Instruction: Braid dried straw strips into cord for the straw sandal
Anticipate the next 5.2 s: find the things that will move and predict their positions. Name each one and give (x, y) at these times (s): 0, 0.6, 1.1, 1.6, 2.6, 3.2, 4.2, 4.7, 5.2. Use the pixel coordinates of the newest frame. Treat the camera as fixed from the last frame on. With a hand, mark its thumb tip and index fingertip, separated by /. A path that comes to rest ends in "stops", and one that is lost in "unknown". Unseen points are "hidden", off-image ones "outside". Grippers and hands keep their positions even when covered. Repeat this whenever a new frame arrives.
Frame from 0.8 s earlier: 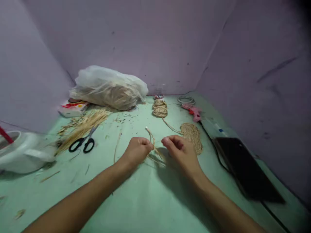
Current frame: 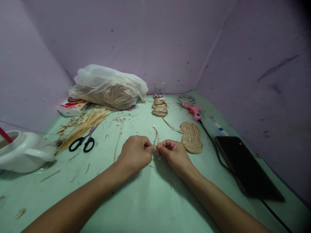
braided straw cord: (156, 144) (159, 140) (153, 146) (153, 148) (158, 145) (168, 158) (154, 144) (153, 143) (149, 137)
left hand: (152, 148)/(151, 153) (161, 160)/(161, 163) (152, 154)/(151, 155) (151, 154)/(152, 156) (155, 148)/(153, 151) (164, 167)/(159, 173) (153, 148)/(151, 153) (152, 148)/(150, 154) (149, 141)/(147, 148)
right hand: (157, 146)/(157, 151) (158, 144)/(160, 148) (153, 150)/(153, 153) (157, 151)/(156, 156) (164, 136)/(162, 141) (164, 137)/(164, 142) unknown

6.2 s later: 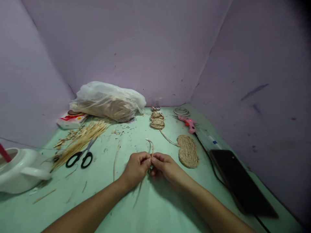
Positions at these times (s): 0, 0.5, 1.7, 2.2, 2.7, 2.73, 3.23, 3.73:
thin straw strip: (115, 161) (115, 161) (115, 161) (114, 164) (124, 148) (127, 145) (133, 143) (138, 163)
left hand: (153, 159)/(152, 167) (151, 161)/(152, 167) (97, 134)/(99, 135) (109, 161)/(117, 158) (117, 152)/(120, 153) (118, 151)/(120, 152) (127, 152)/(129, 143) (127, 166)/(131, 166)
right hand: (150, 157)/(150, 162) (153, 160)/(154, 166) (152, 156)/(156, 161) (152, 155)/(156, 161) (153, 155)/(156, 162) (153, 155)/(156, 162) (153, 155)/(155, 160) (153, 156)/(157, 163)

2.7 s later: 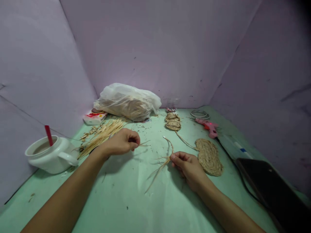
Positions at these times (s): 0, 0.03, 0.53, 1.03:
thin straw strip: (142, 144) (145, 142) (150, 140) (155, 161)
left hand: (136, 147)/(138, 148) (136, 147)/(139, 148) (145, 148)/(147, 140) (145, 162)/(149, 163)

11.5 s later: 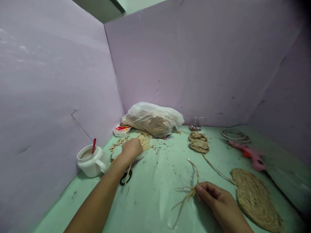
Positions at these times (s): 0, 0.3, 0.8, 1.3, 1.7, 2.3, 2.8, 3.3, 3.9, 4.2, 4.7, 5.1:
thin straw strip: (130, 170) (141, 129) (146, 159) stops
long straw strip: hidden hidden hidden (122, 144) (145, 144) (166, 171) (161, 179) (169, 190) (171, 184) (171, 184) (171, 184) (170, 188)
left hand: (143, 147)/(140, 149) (144, 134)/(140, 142) (133, 141)/(135, 139) (129, 136)/(128, 132) (146, 145)/(141, 147) (166, 173)/(159, 176) (170, 160)/(166, 158) (179, 170)/(176, 171) (165, 159)/(162, 162) (161, 159)/(163, 160) (168, 161)/(169, 164) (174, 164)/(168, 164)
right hand: (194, 182)/(200, 197) (194, 183)/(200, 197) (195, 183)/(199, 197) (195, 183)/(199, 197) (196, 184)/(199, 196) (197, 184)/(198, 192) stops

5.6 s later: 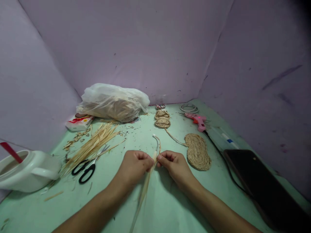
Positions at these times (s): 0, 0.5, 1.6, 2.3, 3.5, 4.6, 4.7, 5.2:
long straw strip: (147, 180) (152, 188) (179, 205) (178, 203) (176, 196) (179, 197) stops
left hand: (151, 160)/(150, 164) (155, 163)/(154, 170) (160, 163)/(161, 165) (155, 158)/(156, 163) (157, 156)/(157, 162) (161, 159)/(157, 161) (162, 159)/(157, 161) (159, 159)/(159, 163)

